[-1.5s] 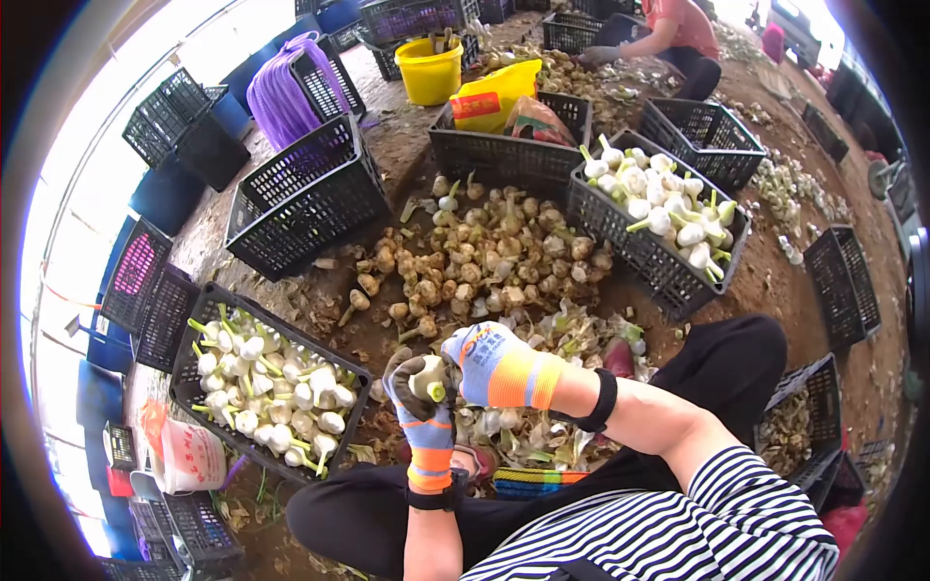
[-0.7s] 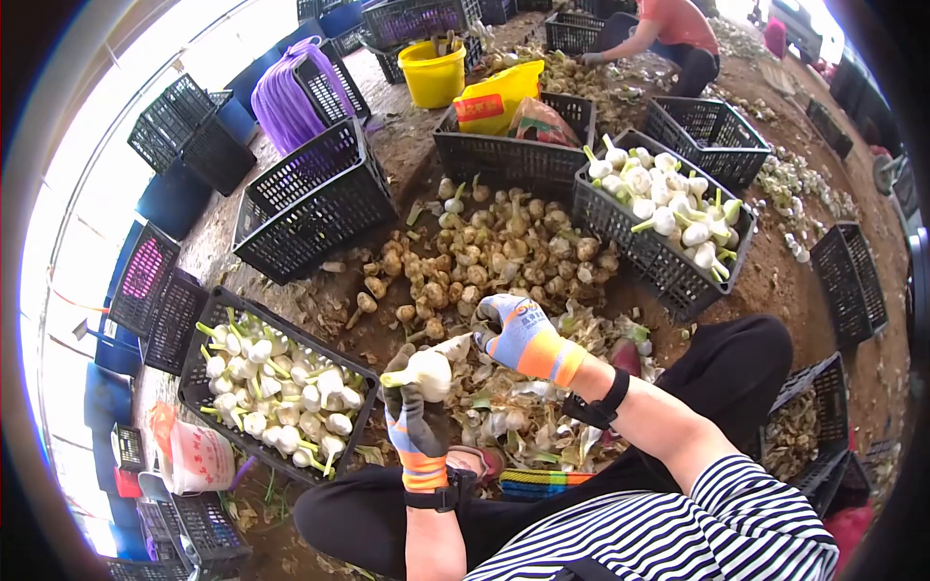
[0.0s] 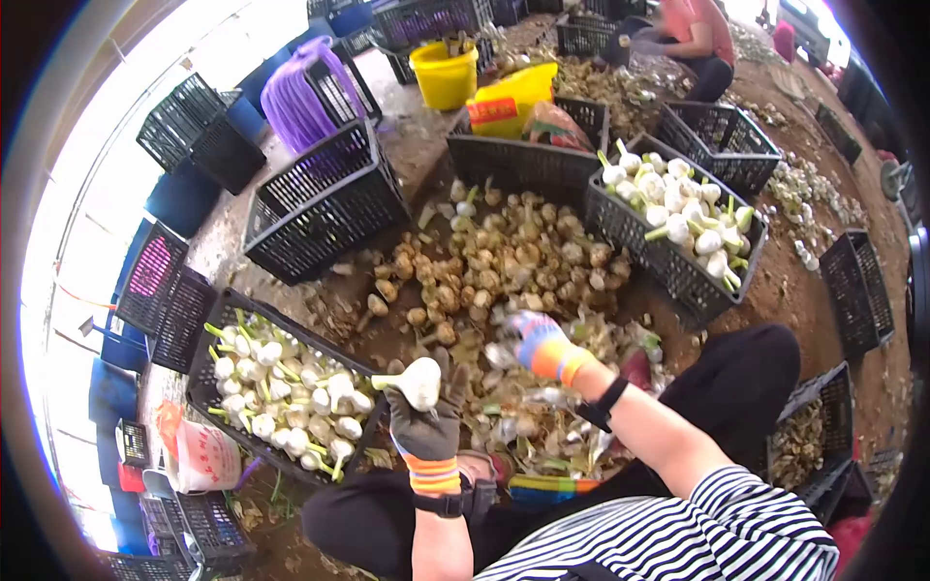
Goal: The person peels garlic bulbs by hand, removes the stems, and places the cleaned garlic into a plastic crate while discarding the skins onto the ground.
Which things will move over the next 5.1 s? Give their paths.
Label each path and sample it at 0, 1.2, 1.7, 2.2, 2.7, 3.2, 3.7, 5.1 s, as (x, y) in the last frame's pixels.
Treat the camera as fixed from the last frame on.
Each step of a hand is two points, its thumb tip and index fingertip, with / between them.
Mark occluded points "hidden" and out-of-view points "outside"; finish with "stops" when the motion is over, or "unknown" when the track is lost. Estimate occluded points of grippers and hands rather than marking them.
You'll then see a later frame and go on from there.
large garlic bulb with stem: hidden hidden hidden hidden (438, 337) (443, 366) (437, 369) (440, 373)
left hand: (385, 387)/(400, 360) (473, 388)/(476, 373) (463, 363)/(460, 356) (454, 370)/(430, 338) (456, 361)/(407, 327) (470, 381)/(417, 350) (443, 394)/(409, 358) (462, 389)/(423, 346)
right hand: (512, 345)/(506, 326) (499, 365)/(443, 400) (480, 340)/(445, 361) (518, 305)/(518, 286) (463, 331)/(452, 321) (449, 352)/(448, 335) (466, 367)/(456, 348) (471, 367)/(468, 352)

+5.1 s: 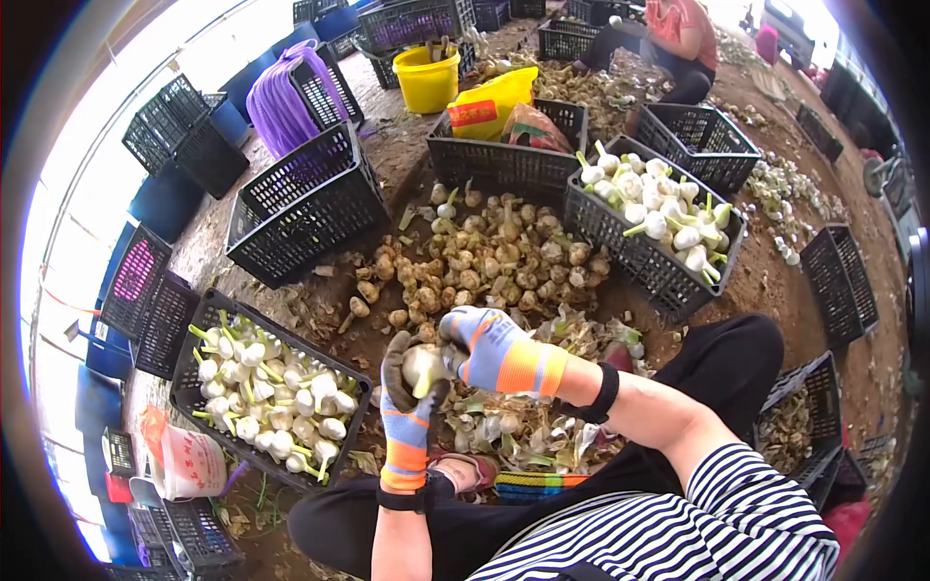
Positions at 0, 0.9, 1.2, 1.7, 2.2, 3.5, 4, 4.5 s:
large garlic bulb with stem: (423, 366) (414, 351) (406, 353) (405, 355) (278, 235) hidden hidden hidden
left hand: (445, 381)/(405, 339) (407, 361)/(397, 337) (419, 360)/(387, 338) (406, 364)/(396, 348) (273, 307)/(292, 279) (438, 373)/(409, 344) (426, 364)/(417, 339) (438, 380)/(410, 342)
right hand: (454, 359)/(450, 345) (426, 359)/(416, 334) (429, 353)/(424, 338) (433, 343)/(435, 329) (477, 317)/(476, 302) (444, 355)/(430, 334) (452, 357)/(441, 343) (454, 359)/(446, 333)

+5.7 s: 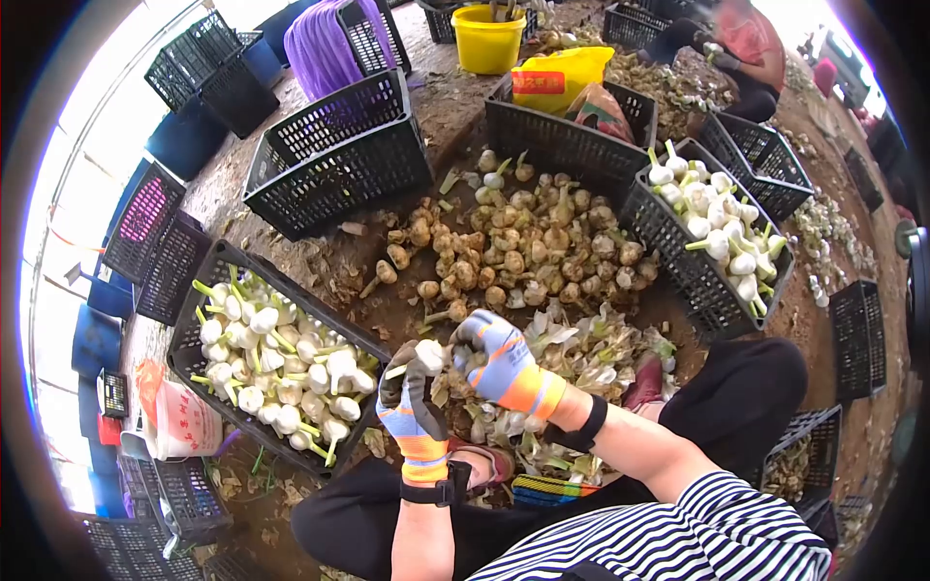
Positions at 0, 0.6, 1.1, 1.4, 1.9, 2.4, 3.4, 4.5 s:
garlic bulb with long stem: (458, 309) (458, 309) (430, 330) (443, 332) (466, 356) (461, 366) (438, 357) hidden
left hand: (415, 365)/(411, 349) (264, 376)/(282, 344) (433, 339)/(408, 311) (473, 363)/(423, 329) (476, 392)/(448, 348) (497, 391)/(460, 349) (437, 377)/(425, 354) (434, 334)/(438, 323)
right hand: (459, 358)/(461, 340) (480, 320)/(471, 307) (449, 333)/(436, 312) (450, 341)/(446, 316) (507, 370)/(497, 352) (512, 374)/(504, 358) (480, 369)/(484, 349) (468, 331)/(475, 311)

